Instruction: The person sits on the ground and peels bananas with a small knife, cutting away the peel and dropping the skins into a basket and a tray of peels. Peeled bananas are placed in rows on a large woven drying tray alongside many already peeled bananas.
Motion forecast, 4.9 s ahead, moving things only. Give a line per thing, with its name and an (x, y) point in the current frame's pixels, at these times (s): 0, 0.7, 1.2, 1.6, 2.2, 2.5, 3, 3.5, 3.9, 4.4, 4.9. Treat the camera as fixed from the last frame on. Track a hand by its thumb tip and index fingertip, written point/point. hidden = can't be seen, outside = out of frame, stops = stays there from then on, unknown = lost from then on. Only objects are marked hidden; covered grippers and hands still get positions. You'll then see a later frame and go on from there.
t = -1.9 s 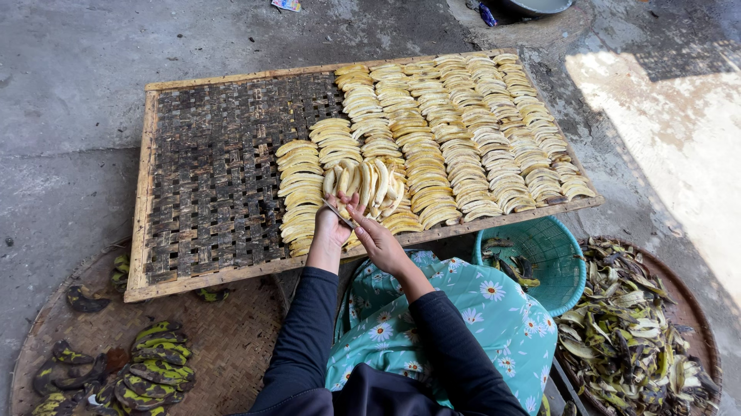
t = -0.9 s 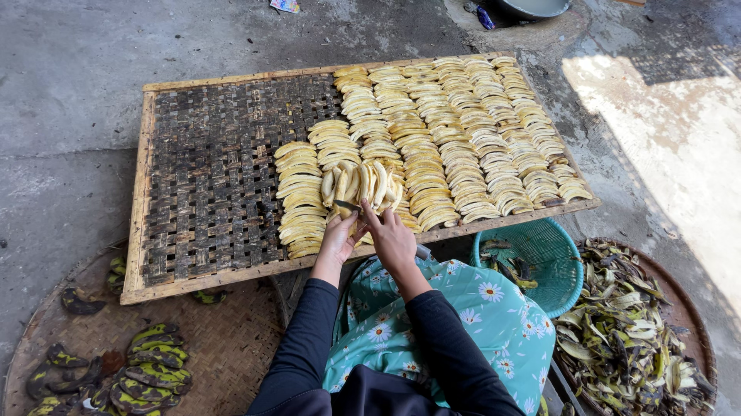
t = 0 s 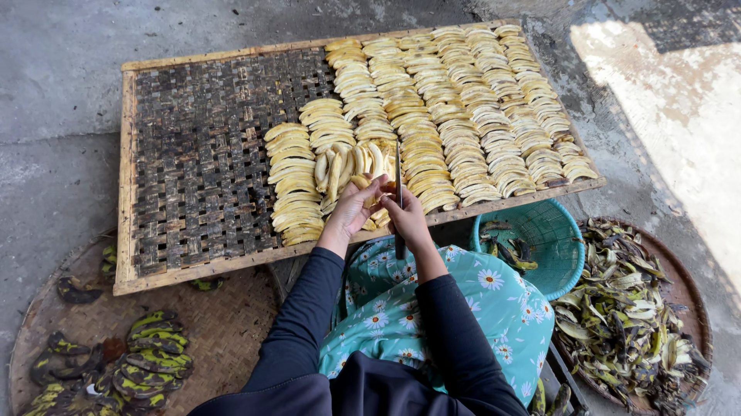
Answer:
knife: (398, 202) (426, 195) (440, 187) (425, 198) (419, 209) (418, 209) (420, 209) (549, 254) outside outside outside
peeled banana slice: (364, 188) (345, 124) (336, 99) (272, 211) (268, 244) stops
peeled banana slice: (364, 188) (346, 119) (340, 88) (266, 212) (246, 242) (222, 261) (226, 259) (247, 252) (282, 259) hidden hidden
left hand: (375, 177)/(374, 174) (363, 120)/(362, 116) (354, 77)/(357, 88) (282, 207)/(279, 193) (259, 233)/(259, 222) (229, 223)/(231, 219) (238, 247)/(231, 237) (252, 242)/(251, 238) (358, 185)/(354, 178) outside outside
right hand: (381, 195)/(378, 192) (411, 187)/(404, 187) (428, 178)/(419, 177) (409, 191)/(402, 190) (401, 199)/(398, 199) (401, 199)/(397, 199) (401, 199)/(398, 199) (533, 245)/(526, 236) outside outside outside

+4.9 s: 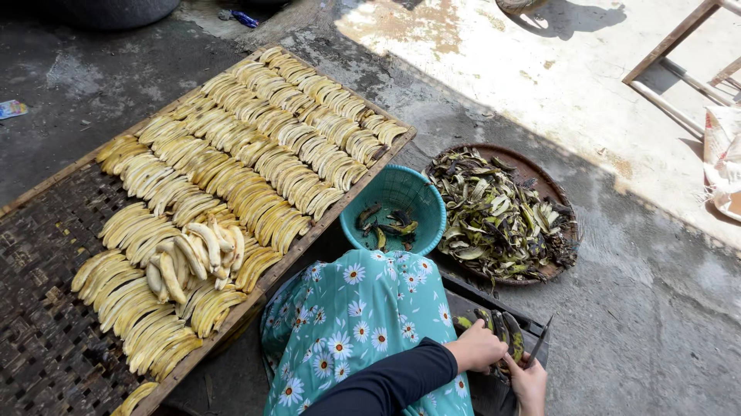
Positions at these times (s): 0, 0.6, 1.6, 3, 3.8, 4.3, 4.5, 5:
knife: (534, 352) (563, 365) (517, 257) (457, 244) (553, 204) (462, 226) (462, 229) (493, 254)
dark unpeeled banana: (514, 336) (547, 330) (505, 256) (452, 214) (474, 240) (458, 222) (462, 222) (466, 221)
left hand: (487, 376)/(496, 354) (533, 324)/(527, 291) (508, 259)/(513, 243) (454, 203)/(461, 190) (473, 228)/(488, 223) (469, 220)/(463, 208) stops
right hand: (501, 341)/(508, 340) (537, 346)/(540, 338) (514, 273)/(534, 252) (466, 261)/(468, 227) (553, 191)/(572, 170) (470, 248)/(478, 211) (470, 250)/(475, 216) (495, 233)/(489, 208)

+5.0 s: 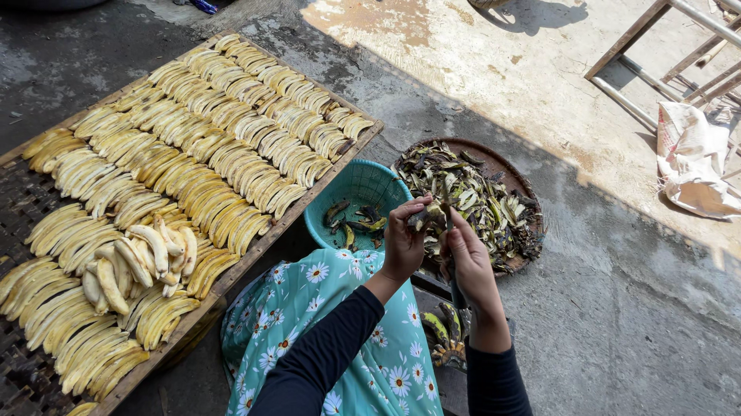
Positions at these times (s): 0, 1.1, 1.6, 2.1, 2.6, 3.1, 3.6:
knife: (452, 252) (483, 220) (459, 244) (444, 243) (451, 233) (434, 259) (428, 231)
dark unpeeled banana: (426, 217) (416, 205) (418, 211) (424, 213) (419, 214) (408, 214) (411, 219)
left hand: (428, 219)/(419, 207) (413, 205)/(405, 187) (417, 201)/(422, 192) (424, 207)/(427, 198) (409, 202)/(418, 199) (393, 200)/(408, 199) (398, 204)/(409, 202)
right hand: (452, 230)/(447, 204) (485, 212)/(483, 194) (450, 219)/(451, 190) (440, 225)/(433, 201) (457, 222)/(442, 211) (432, 236)/(424, 219) (428, 221)/(426, 226)

